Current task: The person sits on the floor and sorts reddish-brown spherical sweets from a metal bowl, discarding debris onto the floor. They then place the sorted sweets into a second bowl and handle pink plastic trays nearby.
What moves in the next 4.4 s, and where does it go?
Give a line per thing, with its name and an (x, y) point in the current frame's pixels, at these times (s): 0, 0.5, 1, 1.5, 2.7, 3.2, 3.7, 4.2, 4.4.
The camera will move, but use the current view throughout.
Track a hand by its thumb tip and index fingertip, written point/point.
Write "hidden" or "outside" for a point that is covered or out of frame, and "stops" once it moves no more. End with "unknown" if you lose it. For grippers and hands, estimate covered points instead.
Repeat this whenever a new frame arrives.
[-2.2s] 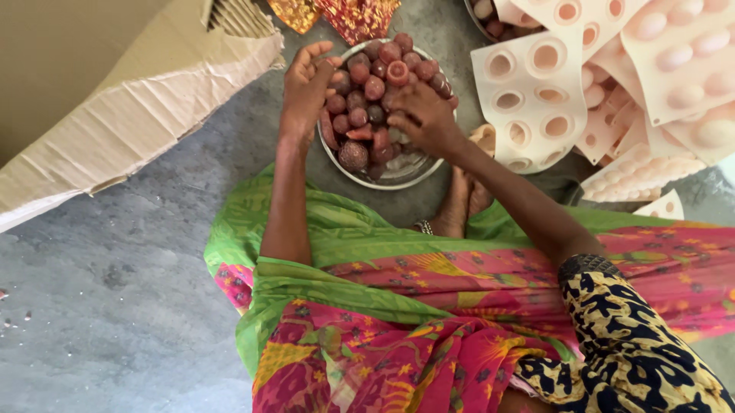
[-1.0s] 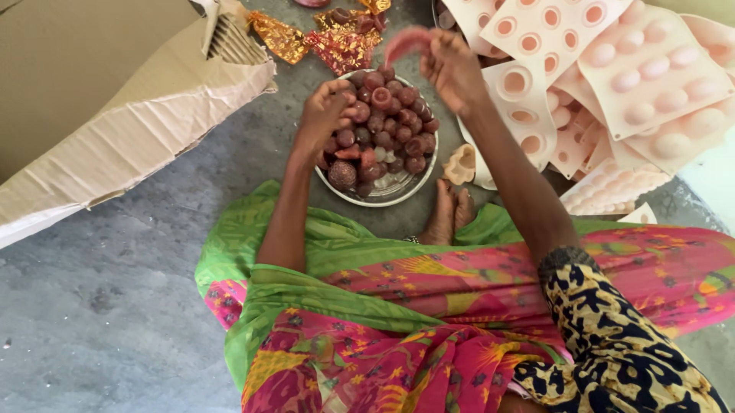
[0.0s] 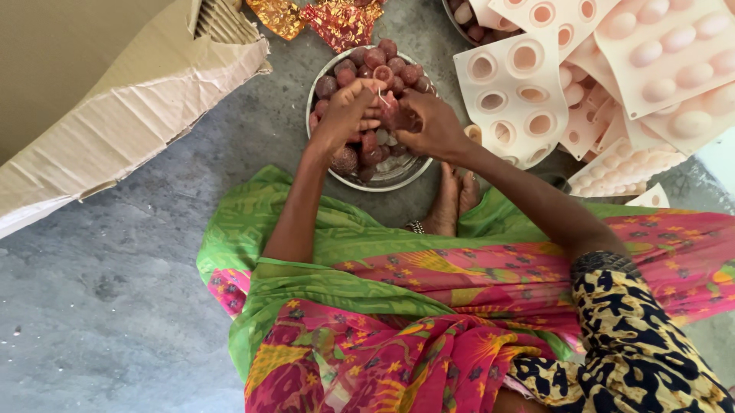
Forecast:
curved reddish-brown sweet: (390, 111) (397, 173) (390, 167) (394, 166) (402, 164) stops
left hand: (373, 87)/(384, 87) (361, 82)/(368, 79) (360, 82)/(369, 79) (349, 76)/(356, 74) (343, 76)/(344, 66) (350, 78)/(353, 71) (348, 78)/(351, 72) (340, 66)/(326, 44) (336, 62)/(326, 47)
right hand: (399, 134)/(401, 109) (416, 182)/(403, 164) (407, 172)/(397, 159) (407, 174)/(408, 169) (411, 77)/(410, 64) (419, 144)/(413, 132) (420, 145)/(413, 136) (451, 59)/(451, 58) (436, 24)/(437, 22)

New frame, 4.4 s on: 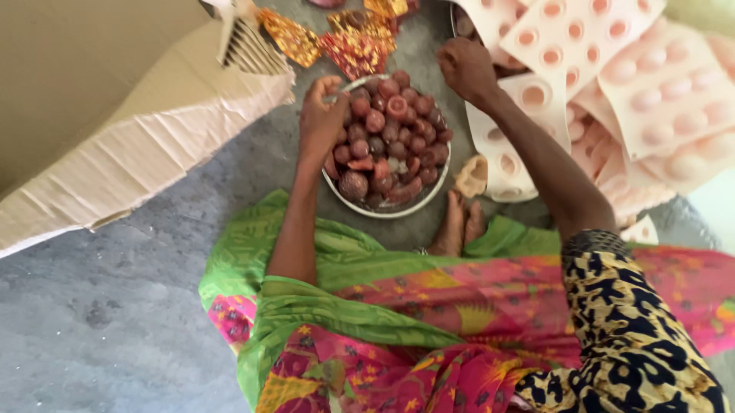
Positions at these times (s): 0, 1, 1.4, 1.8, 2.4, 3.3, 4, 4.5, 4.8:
curved reddish-brown sweet: hidden (456, 86) (419, 171) (403, 191) (384, 211) stops
left hand: (344, 92)/(335, 76) (346, 95)/(341, 83) (346, 101)/(342, 90) (348, 102)/(341, 88) (354, 106)/(348, 92) (348, 103)/(344, 91) (349, 92)/(339, 80) (339, 99)/(332, 88) (337, 100)/(331, 91)
right hand: (441, 59)/(441, 57) (460, 97)/(471, 88) (431, 165)/(425, 158) (416, 193)/(412, 180) (398, 218)/(403, 204) (414, 174)/(403, 169) (355, 28)/(363, 18) (453, 122)/(463, 108) (445, 131)/(453, 116)

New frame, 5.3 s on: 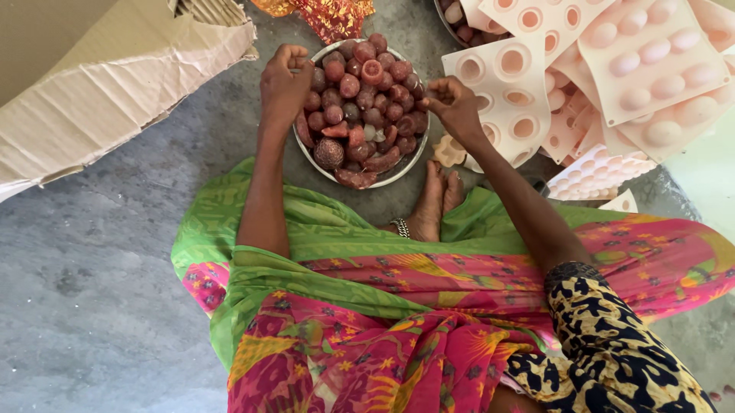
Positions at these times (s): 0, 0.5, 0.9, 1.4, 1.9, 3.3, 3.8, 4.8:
red and gold foil pouch: (334, 18) (334, 18) (334, 18) outside outside outside stops
gold foil pouch: hidden hidden hidden (328, 4) (328, 4) (323, 64) (323, 37) (388, 21)
left hand: (307, 63)/(302, 52) (310, 65)/(304, 54) (311, 66)/(303, 54) (313, 61)/(301, 48) (313, 57)/(303, 45) (299, 42)/(302, 42) (297, 40)/(298, 37) (284, 30)/(289, 25)
right hand: (423, 102)/(429, 88) (412, 117)/(423, 102) (414, 63)/(421, 48) outside outside (330, 25)/(319, 26) (332, 18)/(325, 6) outside

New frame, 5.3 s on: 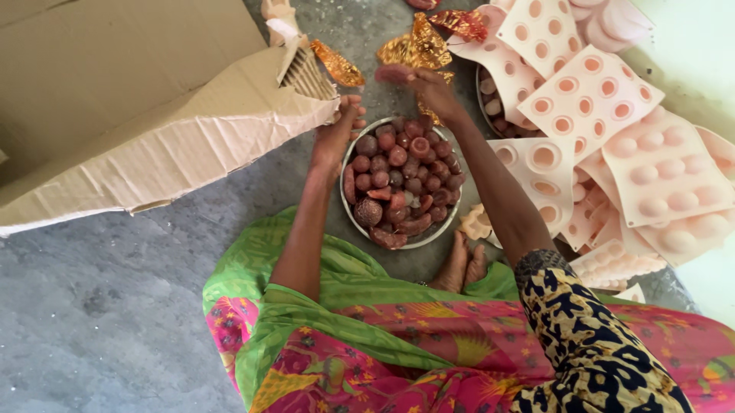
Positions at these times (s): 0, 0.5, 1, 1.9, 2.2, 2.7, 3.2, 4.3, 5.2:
metal bowl of reddish-brown sweets: (401, 184) (401, 184) (401, 184) (401, 184) (401, 184) (401, 184) (399, 184) (390, 173) (374, 81)
large curved reddish sweet: (394, 75) (430, 132) (436, 199) (416, 223) (393, 107) stops
left hand: (353, 105)/(355, 102) (375, 128)/(376, 119) (368, 123)/(369, 116) (369, 123)/(369, 116) (368, 127)/(366, 119) (365, 140)/(354, 128) (361, 138)/(349, 134) (349, 128)/(342, 128) (360, 124)/(359, 114)
right hand: (410, 77)/(405, 77) (462, 132)/(444, 128) (458, 195)/(453, 197) (443, 217)/(448, 217) (454, 200)/(458, 194) (458, 199)/(463, 198) (461, 200)/(459, 204) (418, 239)/(409, 240) (394, 144)/(382, 149)

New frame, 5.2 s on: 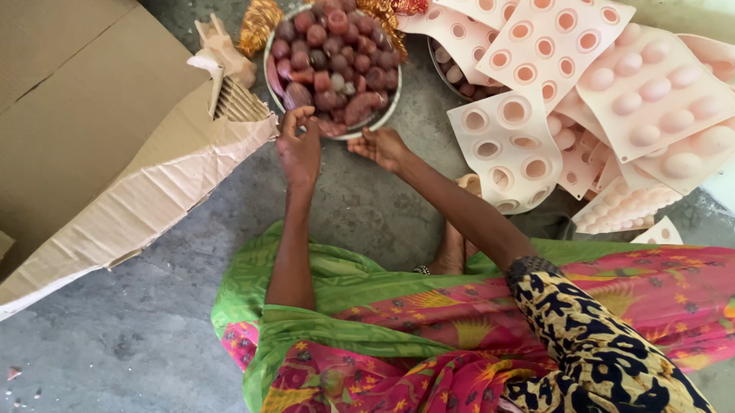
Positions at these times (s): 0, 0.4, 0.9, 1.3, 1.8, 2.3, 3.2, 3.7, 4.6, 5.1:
metal bowl of reddish-brown sweets: (333, 69) (318, 56) stops
metal bowl of red and white sweets: (462, 71) (462, 71) (462, 71) (462, 71) (462, 71) (441, 68) (434, 81) hidden hidden (436, 129)
long pink silicone mold tray: (459, 39) (459, 39) (453, 25) (460, 35) (428, 35) (439, 42) (439, 42) (439, 42) (393, 120) (406, 90)
small pale silicone mold tray: (482, 9) (482, 9) (481, 17) (481, 21) outside outside outside outside outside (414, 44)
pink nine-cavity silicone mold tray: (554, 41) (554, 41) (554, 41) (554, 41) (554, 41) (554, 41) (554, 41) (554, 41) (554, 41) (523, 82)
left hand: (313, 120)/(310, 111) (314, 118)/(312, 111) (317, 121)/(317, 115) (324, 123)/(322, 119) (326, 125)/(325, 120) (323, 130)/(319, 123) (340, 155)/(330, 145) (346, 172)/(338, 161) (345, 179)/(338, 163) (344, 180)/(337, 162)
right hand: (365, 127)/(356, 135) (388, 108)/(389, 110) (477, 52)/(483, 34) (500, 38)/(516, 16) (452, 91)/(460, 44) (442, 85)/(440, 71) (443, 98)/(444, 100) (439, 148)/(439, 150) (415, 154)/(395, 123) (444, 81)/(440, 70)

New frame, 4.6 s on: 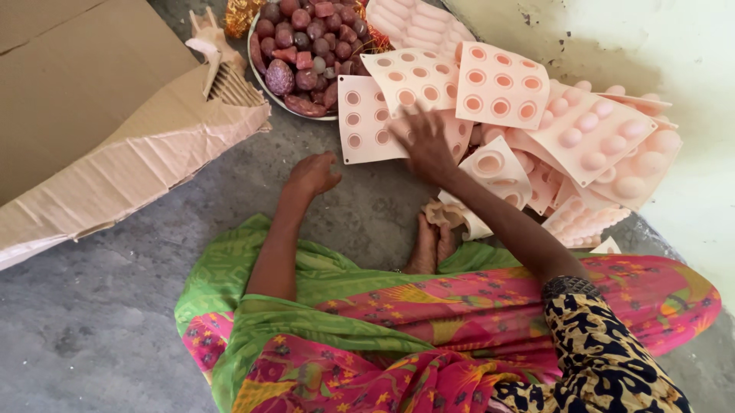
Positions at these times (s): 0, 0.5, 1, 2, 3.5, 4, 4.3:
metal bowl of red and white sweets: hidden (430, 126) (430, 126) (437, 112) (394, 149) (385, 155) (386, 159)
long pink silicone mold tray: (385, 124) (397, 98) (622, 52) hidden hidden hidden hidden
small pale silicone mold tray: (413, 80) (410, 57) hidden hidden hidden hidden hidden
pink nine-cavity silicone mold tray: (502, 86) (512, 77) (559, 71) (539, 95) stops
white oval-cavity silicone mold tray: (491, 184) (491, 184) (491, 184) (491, 184) (491, 184) (495, 186) (500, 213)
left hand: (337, 176)/(331, 161) (336, 177)/(330, 160) (335, 176)/(328, 159) (335, 176)/(327, 160) (318, 163)/(321, 154) (333, 160)/(317, 145) (335, 156)/(317, 145)
right hand: (405, 155)/(390, 123) (435, 89)/(432, 79) (587, 73)/(594, 70) (404, 161)/(417, 149) (358, 219)/(355, 199) (443, 177)/(439, 147) (479, 200)/(477, 182)

